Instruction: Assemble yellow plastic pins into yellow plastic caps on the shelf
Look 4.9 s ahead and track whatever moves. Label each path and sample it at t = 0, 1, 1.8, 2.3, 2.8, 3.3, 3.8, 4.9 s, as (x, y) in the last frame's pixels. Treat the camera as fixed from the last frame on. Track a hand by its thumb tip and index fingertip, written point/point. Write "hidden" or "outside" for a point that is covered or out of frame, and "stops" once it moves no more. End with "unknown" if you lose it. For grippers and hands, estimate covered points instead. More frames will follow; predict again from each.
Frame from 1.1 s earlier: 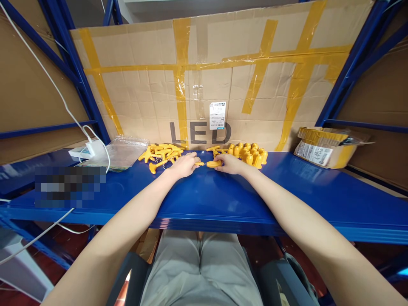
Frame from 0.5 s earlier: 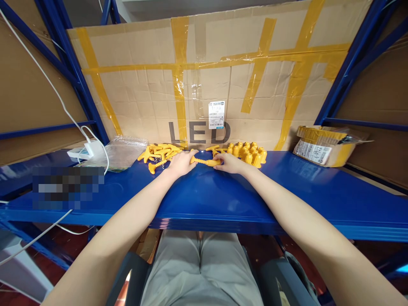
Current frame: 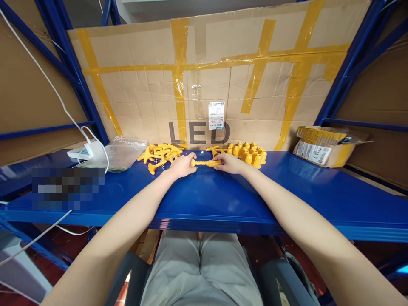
right hand: (214, 168)/(211, 162) (213, 157)/(217, 168) (212, 155)/(214, 168) (214, 151)/(215, 171) (212, 161)/(212, 163) (213, 165)/(211, 163) (215, 169)/(211, 162) (215, 159)/(216, 156)

